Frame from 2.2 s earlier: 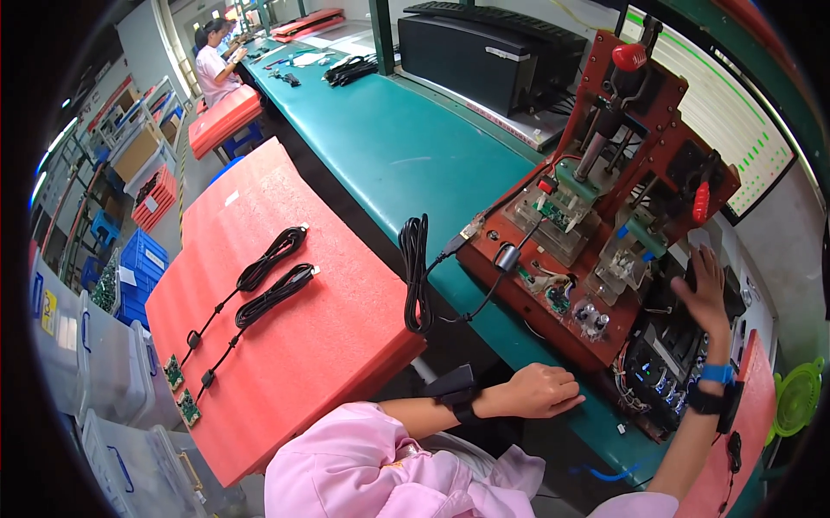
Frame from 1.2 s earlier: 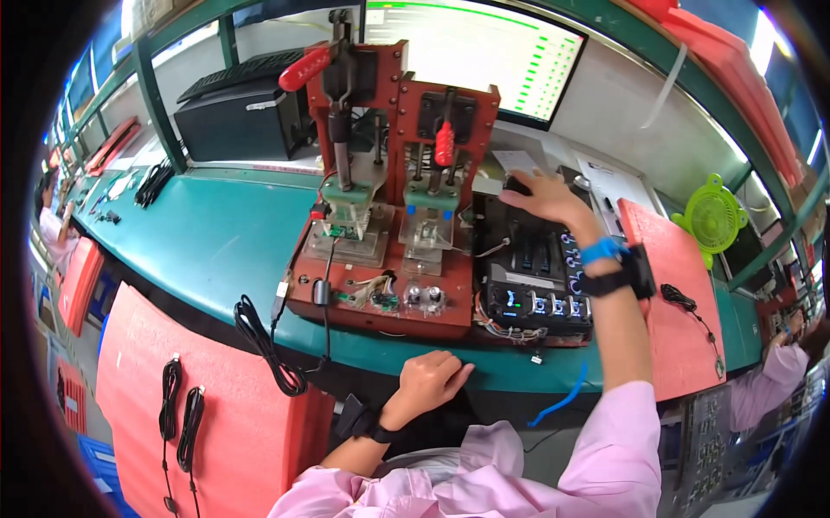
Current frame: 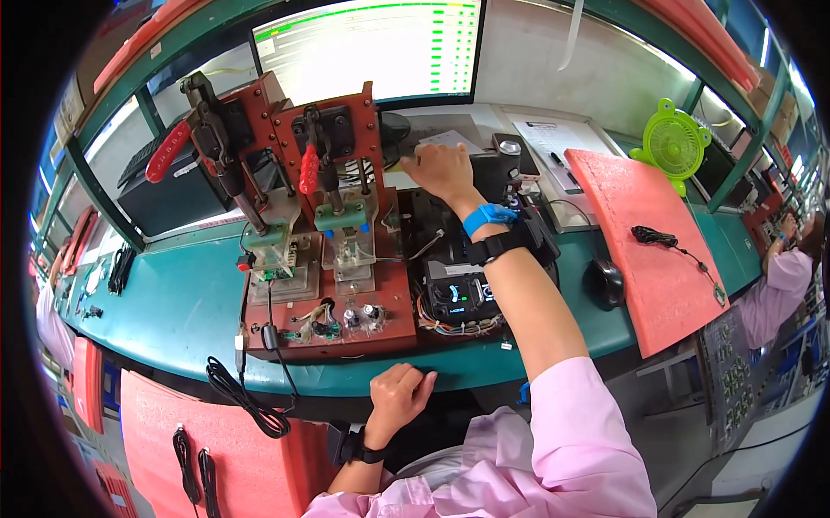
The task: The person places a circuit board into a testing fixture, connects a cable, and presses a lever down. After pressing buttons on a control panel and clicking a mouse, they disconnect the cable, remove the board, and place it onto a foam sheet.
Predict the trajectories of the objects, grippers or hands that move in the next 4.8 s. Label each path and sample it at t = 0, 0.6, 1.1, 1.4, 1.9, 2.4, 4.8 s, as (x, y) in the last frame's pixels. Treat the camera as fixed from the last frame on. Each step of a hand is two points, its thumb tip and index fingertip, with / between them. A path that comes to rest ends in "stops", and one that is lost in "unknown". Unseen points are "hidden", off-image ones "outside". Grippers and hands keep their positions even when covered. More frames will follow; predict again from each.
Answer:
right hand: (402, 161)/(418, 163) (399, 166)/(415, 168) (580, 220)/(594, 210) (603, 270)/(613, 255) (596, 276)/(602, 263) (591, 286)/(597, 270) (586, 283)/(589, 266)

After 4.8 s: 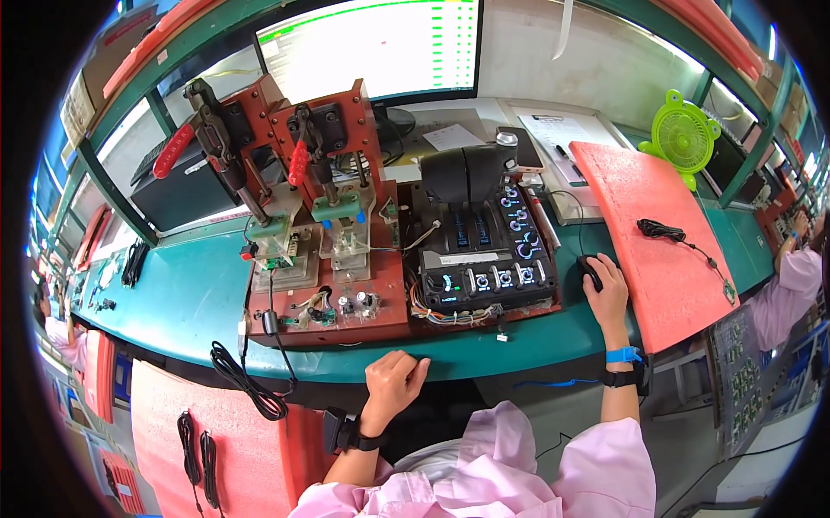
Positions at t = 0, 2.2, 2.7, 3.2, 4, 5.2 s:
green circuit board with black cable: (274, 260) (274, 260) (274, 260) (274, 260) (274, 260) (257, 268)
red-handled clamp lever: (174, 150) (174, 150) (174, 150) (174, 150) (174, 150) (194, 40)
right hand: (590, 277)/(592, 259) (582, 276)/(586, 257) (585, 275)/(588, 257) (585, 275)/(588, 256) (559, 316)/(551, 311) (363, 394)/(343, 366)

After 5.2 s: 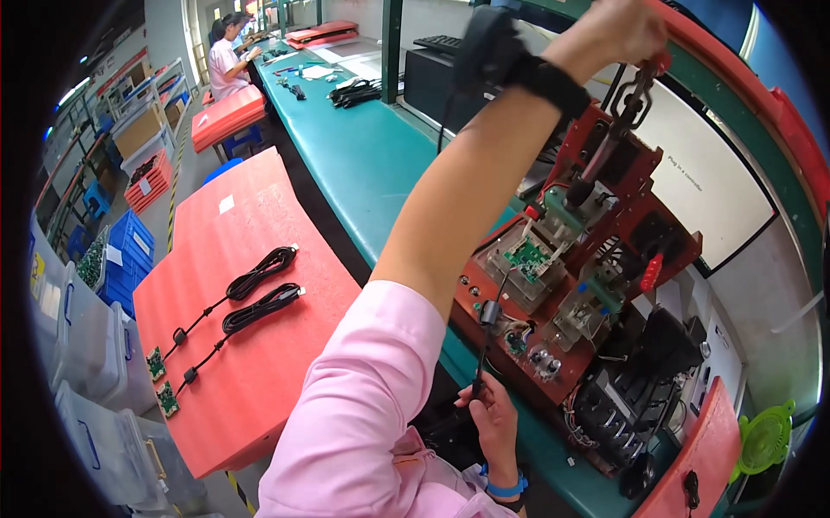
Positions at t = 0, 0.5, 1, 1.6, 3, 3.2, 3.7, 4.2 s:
green circuit board with black cable: (528, 258) (537, 255) (541, 253) (626, 376) (186, 432) stops
red-handled clamp lever: (655, 57) (664, 81) (664, 81) (664, 81) hidden hidden hidden hidden
left hand: (656, 57)/(651, 58) (509, 255)/(533, 232) (526, 266)/(555, 253) (569, 371)/(600, 368) (204, 426)/(183, 423) (202, 425)/(180, 424) (310, 348)/(293, 322) (344, 328)/(340, 308)
right hand: (474, 402)/(482, 370) (492, 393)/(503, 363) (503, 384)/(521, 350) (448, 454)/(445, 423) (332, 316)/(315, 288) (335, 321)/(318, 287) (419, 384)/(422, 350) outside

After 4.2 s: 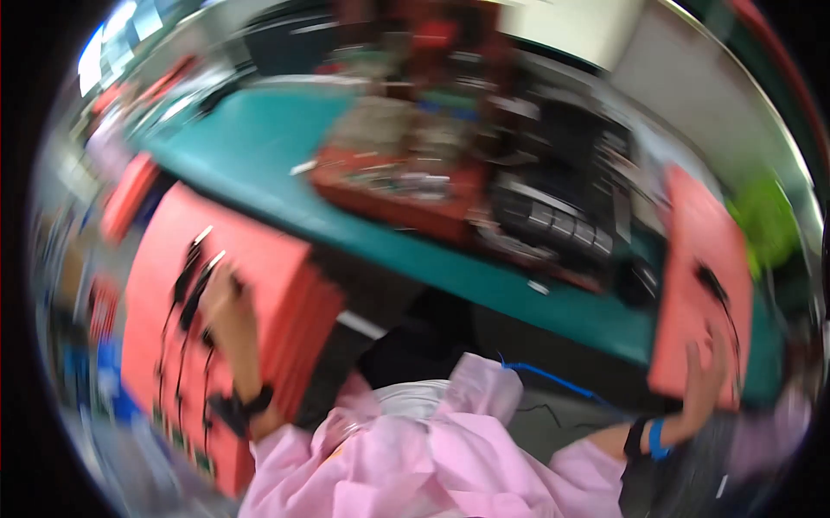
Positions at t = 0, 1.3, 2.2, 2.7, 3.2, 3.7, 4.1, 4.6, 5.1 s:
green circuit board with black cable: hidden (791, 318) (362, 193) (453, 205) (372, 200) (353, 112) (373, 121) stops
left hand: (251, 287)/(237, 271) (475, 269)/(464, 272) (397, 131)/(477, 127) (425, 226)/(430, 156) (344, 228)/(355, 172) (330, 139)/(346, 105) (353, 139)/(372, 119) (355, 138)/(374, 121) outside
right hand: (693, 339)/(709, 320) (801, 319)/(779, 292) (379, 317)/(364, 330) (407, 312)/(407, 306) (383, 329)/(387, 323) (357, 293)/(351, 248) (326, 294)/(317, 248) (326, 294)/(315, 251) (355, 313)/(353, 287)

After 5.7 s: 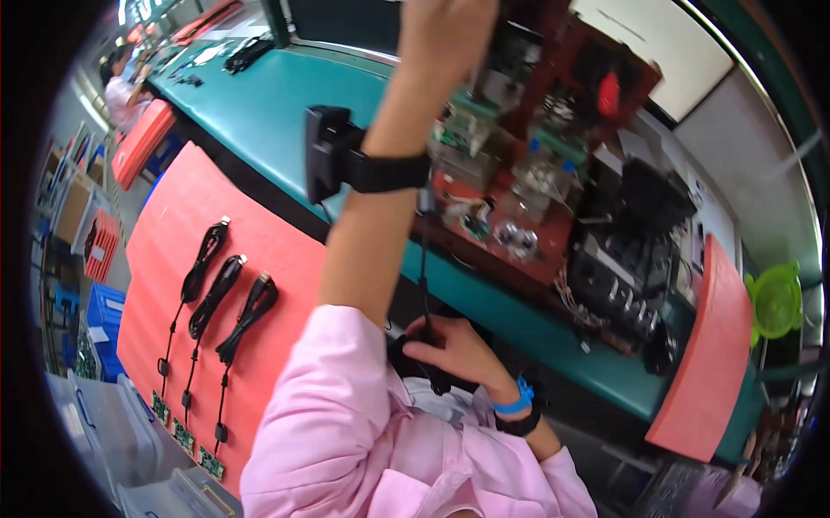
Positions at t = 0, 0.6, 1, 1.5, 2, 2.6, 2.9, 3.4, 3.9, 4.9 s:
left hand: outside (331, 302)/(324, 272) (338, 267)/(314, 232) (323, 256)/(308, 235) (330, 251)/(316, 234) (340, 232)/(348, 226) (363, 248)/(349, 234) (355, 205)/(345, 197) (362, 193)/(353, 183) (406, 171)/(416, 163)
right hand: (408, 353)/(411, 331) (441, 334)/(424, 305) (430, 334)/(417, 308) (411, 338)/(399, 313) (413, 334)/(400, 309) (395, 312)/(390, 294) (375, 314)/(373, 293) (410, 296)/(408, 283) (412, 304)/(407, 296) (457, 243)/(464, 231)

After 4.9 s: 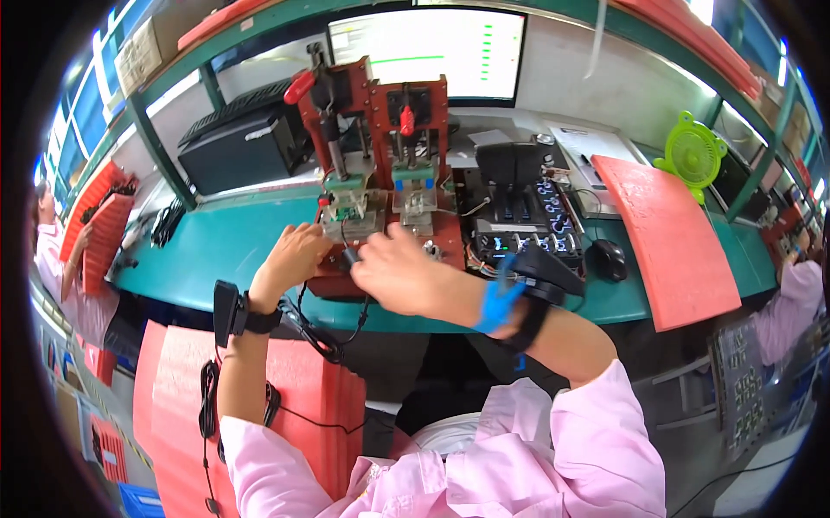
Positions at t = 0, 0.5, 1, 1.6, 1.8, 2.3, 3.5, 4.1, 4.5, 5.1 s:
left hand: (320, 264)/(324, 254) (308, 263)/(305, 261) (298, 245)/(293, 249) (303, 260)/(306, 248) (306, 274)/(312, 255) (317, 282)/(322, 267) (346, 290)/(354, 264) (371, 262)/(363, 255) (377, 265)/(370, 261) (394, 264)/(385, 256)
right hand: (377, 286)/(377, 276) (324, 261)/(328, 259) (315, 263)/(318, 259) (314, 262)/(318, 252) (317, 265)/(322, 255) (326, 282)/(331, 267) (368, 310)/(366, 266) (431, 329)/(432, 327) (431, 327)/(434, 326) (441, 320)/(442, 321)

